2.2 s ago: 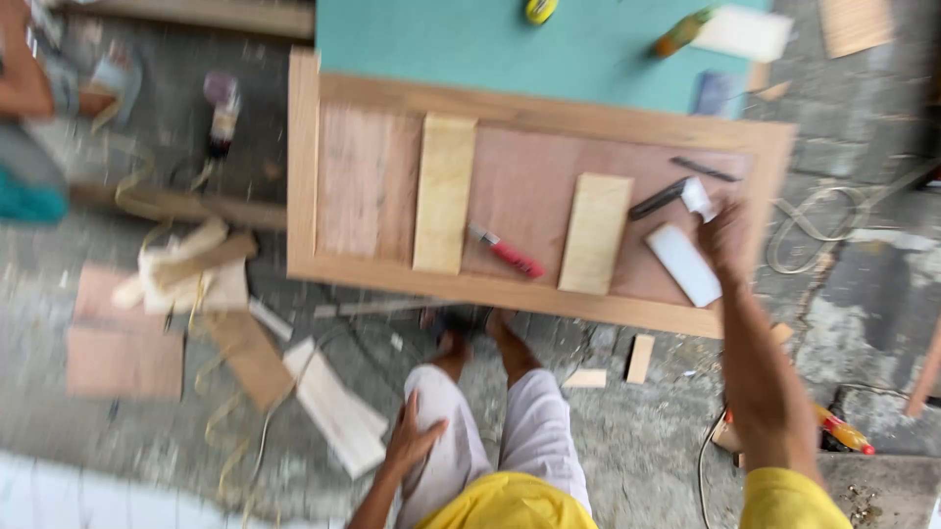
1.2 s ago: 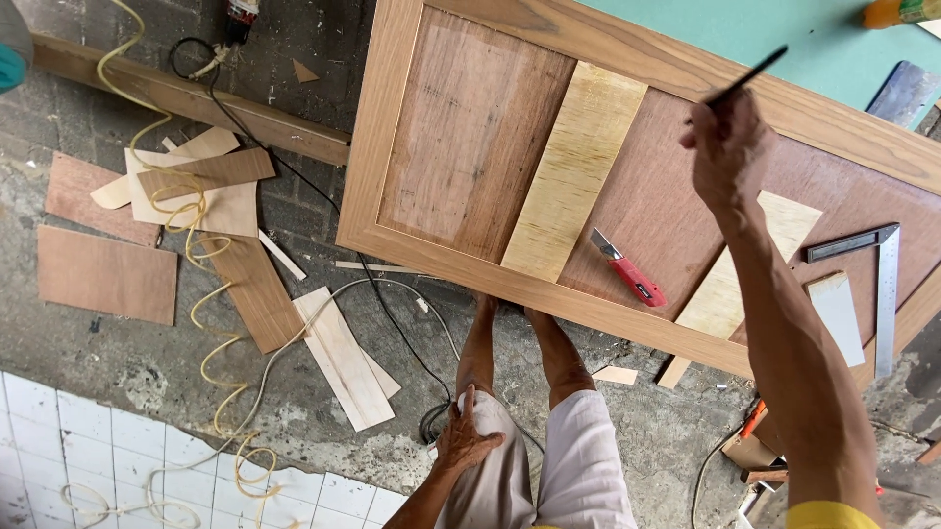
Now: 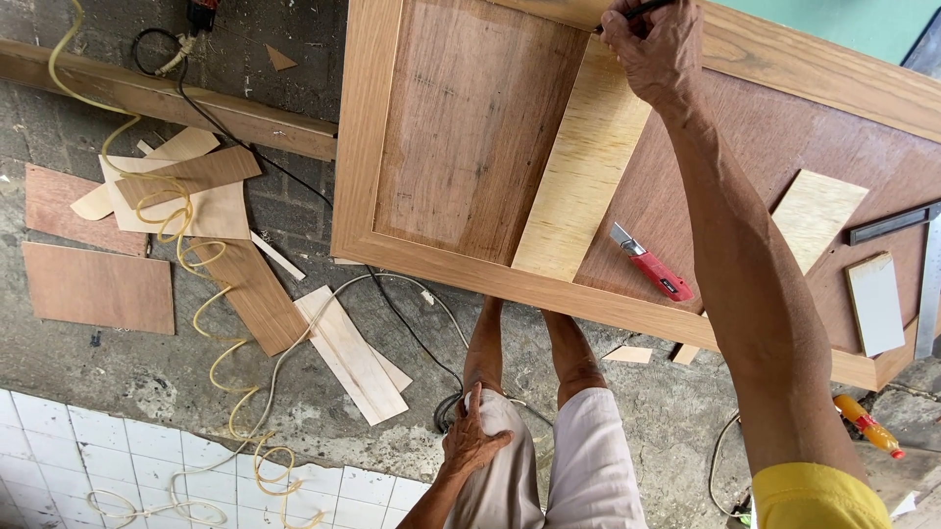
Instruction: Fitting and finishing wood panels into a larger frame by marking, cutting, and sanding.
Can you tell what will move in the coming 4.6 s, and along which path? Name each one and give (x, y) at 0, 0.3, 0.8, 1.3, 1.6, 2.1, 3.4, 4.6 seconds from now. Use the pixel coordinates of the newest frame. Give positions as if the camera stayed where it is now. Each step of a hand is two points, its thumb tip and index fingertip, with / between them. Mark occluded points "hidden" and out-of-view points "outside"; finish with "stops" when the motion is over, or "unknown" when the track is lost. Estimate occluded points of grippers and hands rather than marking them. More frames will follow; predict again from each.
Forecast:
black pen: (647, 7) (637, 9) (743, 31) (753, 29) (797, 32) (752, 187) stops
red utility knife: (651, 264) (651, 264) (651, 264) (651, 264) (651, 264) (643, 256) (690, 258) (690, 258)
left hand: (511, 435)/(476, 381) (511, 434)/(475, 381) (509, 434)/(476, 377) (512, 426)/(479, 373) (544, 350)/(526, 323) (594, 252)/(559, 182) (555, 166)/(554, 129) (553, 159)/(554, 125)
right hand: (604, 6)/(618, 18) (608, 6)/(613, 11) (697, 29)/(694, 41) (695, 36)/(698, 44) (735, 42)/(721, 101) (634, 274)/(665, 244) (610, 178)/(640, 152) (609, 187)/(652, 159)

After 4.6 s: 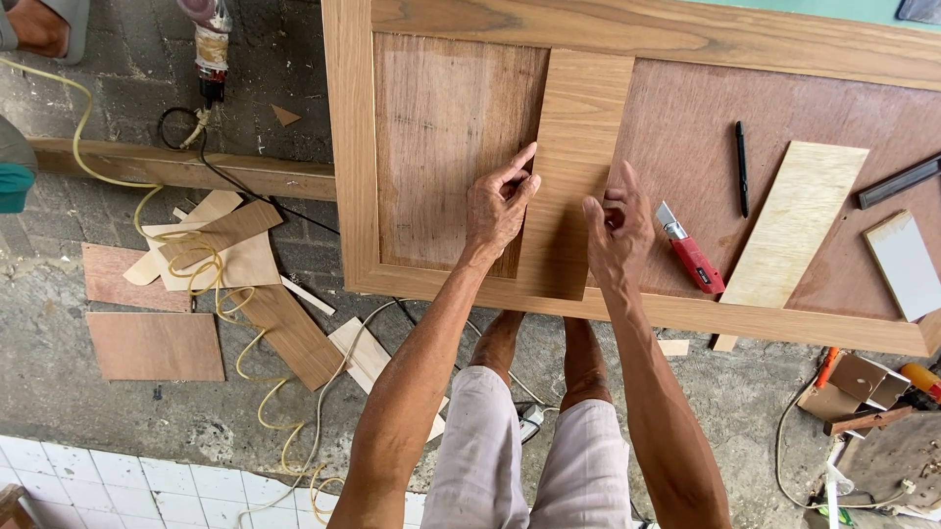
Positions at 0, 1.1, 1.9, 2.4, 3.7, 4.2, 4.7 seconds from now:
wood panel with veneer face and pale back: (575, 173) (565, 192) (562, 196) (569, 188) (562, 177) (572, 163) (572, 163)
white sanding block: (904, 266) (904, 266) (904, 266) (904, 266) (904, 263) (646, 311) (572, 314)
left hand: (534, 178)/(530, 146) (515, 285)/(514, 268) (516, 276)/(514, 268) (515, 277)/(514, 265) (631, 148)/(611, 87) (585, 268)/(580, 219) (384, 213)/(338, 185)
right hand: (592, 196)/(630, 164) (556, 286)/(583, 269) (562, 285)/(584, 272) (568, 276)/(584, 273) (871, 277)/(924, 246) (621, 317)/(667, 297) (546, 290)/(595, 288)

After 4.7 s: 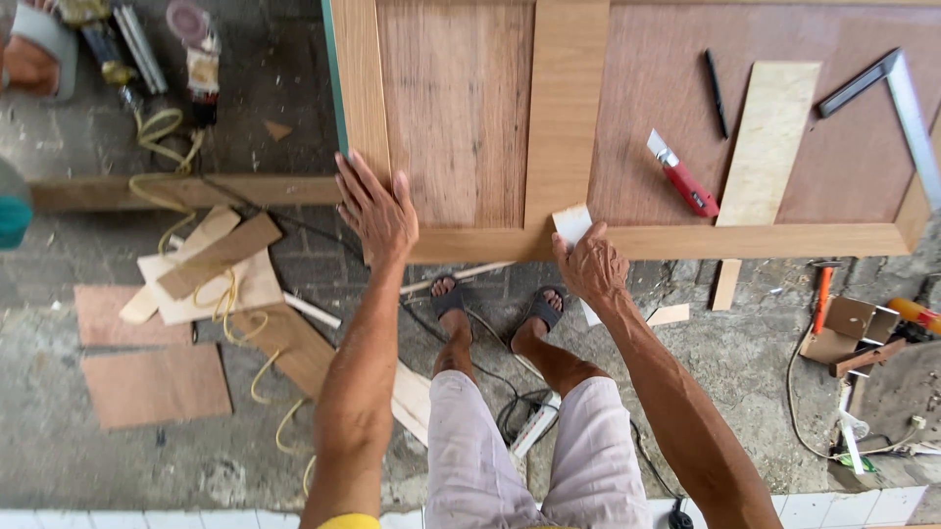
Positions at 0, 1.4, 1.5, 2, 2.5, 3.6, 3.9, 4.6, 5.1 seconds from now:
white sanding block: (584, 257) (589, 279) (583, 277) (560, 125) (573, 107) (596, 246) (567, 166) (584, 91) (570, 217)
right hand: (556, 237)/(601, 232) (553, 243)/(595, 251) (550, 251)/(591, 252) (528, 92)/(585, 77) (538, 58)/(574, 89) (552, 251)/(588, 223) (528, 167)/(564, 127) (538, 86)/(568, 59) (545, 195)/(577, 166)

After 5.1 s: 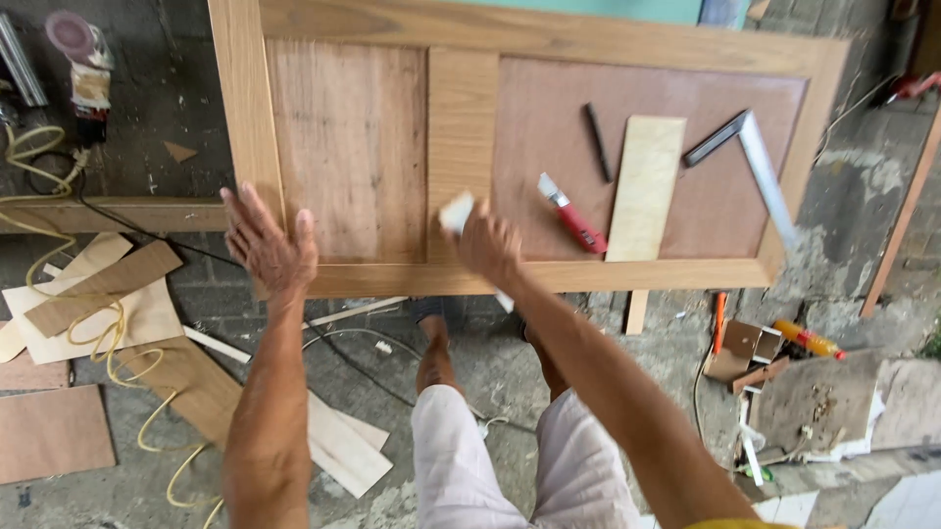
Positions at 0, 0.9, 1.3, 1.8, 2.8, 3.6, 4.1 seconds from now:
black pen: (597, 143) (597, 143) (597, 143) (586, 126) (692, 242) (703, 268) (702, 267)
red utility knife: (572, 215) (579, 212) (538, 200) (536, 196) (538, 207) stops
white sanding block: (478, 250) (765, 214) stops
left hand: (307, 212)/(246, 185) (606, 212)/(588, 198) (560, 213)/(558, 194) (590, 248)/(580, 233) (621, 230)/(609, 219) stops
right hand: (452, 228)/(481, 201) (741, 209)/(781, 181) (681, 242)/(690, 224) (590, 144)/(598, 135) (687, 263)/(679, 256) (679, 263)/(678, 262) (679, 262)/(680, 263)

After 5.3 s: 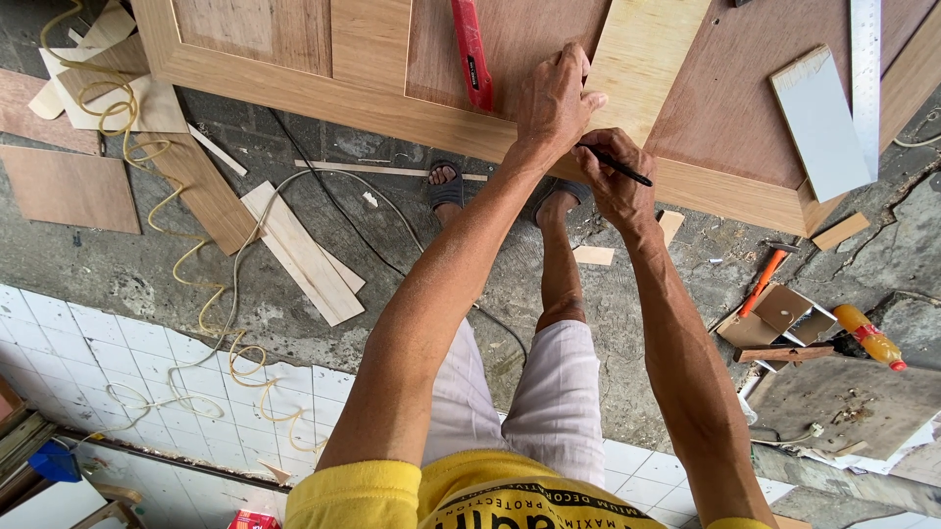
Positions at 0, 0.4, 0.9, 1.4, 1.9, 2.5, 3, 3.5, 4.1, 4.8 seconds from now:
black pen: (615, 165) (730, 141) (709, 86) stops
wood panel with veneer face and pale back: (643, 62) (644, 59) (627, 45) (504, 237) (327, 244) (92, 447) outside outside outside outside
red utility knife: (470, 44) (470, 44) (470, 44) (470, 44) (470, 44) (506, 248) outside outside outside outside
left hand: (600, 100)/(581, 74) (606, 97)/(584, 74) (607, 103)/(598, 79) (540, 226)/(534, 158) (346, 206)/(340, 180) (122, 407)/(120, 351) outside outside outside outside
right hand: (579, 148)/(582, 149) (717, 131)/(700, 147) (690, 165)/(759, 117) (589, 207)/(586, 210) (489, 57)/(518, 32) (481, 257)/(499, 238) outside outside outside outside

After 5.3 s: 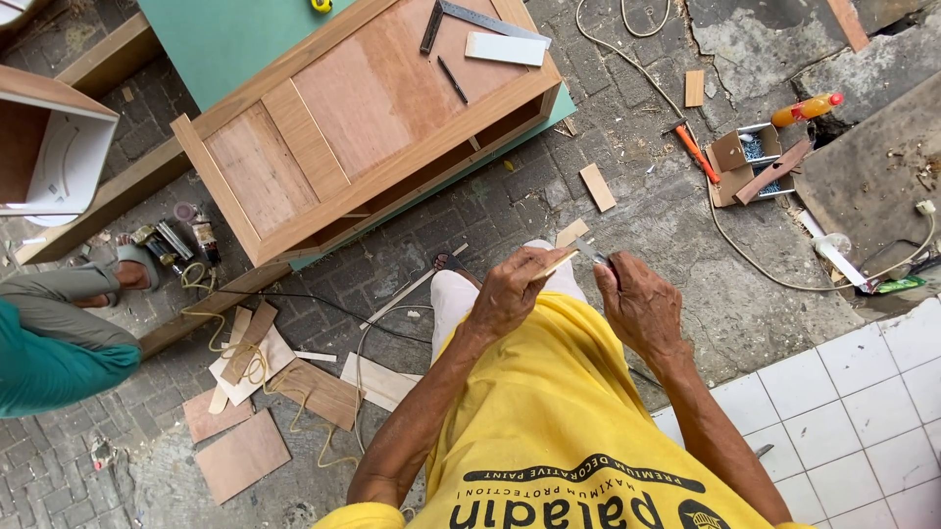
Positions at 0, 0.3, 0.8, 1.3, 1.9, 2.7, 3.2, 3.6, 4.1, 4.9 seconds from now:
wood panel with veneer face and pale back: (550, 267) (539, 249) (486, 252) (413, 215) (206, 167) (314, 153) (405, 124) (360, 98) (368, 84) (421, 88)
red utility knife: (604, 263) (640, 236) (557, 195) (510, 141) (390, 163) (356, 136) stops
left hand: (553, 268)/(571, 247) (538, 251)/(551, 236) (499, 208)/(499, 208) (411, 173)/(405, 159) (149, 178)/(171, 190) (279, 145)/(281, 151) (404, 142)/(397, 141) (357, 113)/(350, 113) (356, 92)/(348, 91) (407, 103)/(399, 93)
right hand: (598, 269)/(612, 278) (632, 233)/(640, 254) (529, 196)/(528, 179) (489, 156)/(500, 167) (377, 169)/(384, 170) (363, 153)/(369, 148) (444, 134)/(448, 128) (460, 72)/(458, 70) (452, 76)/(456, 79) (442, 99)/(444, 86)

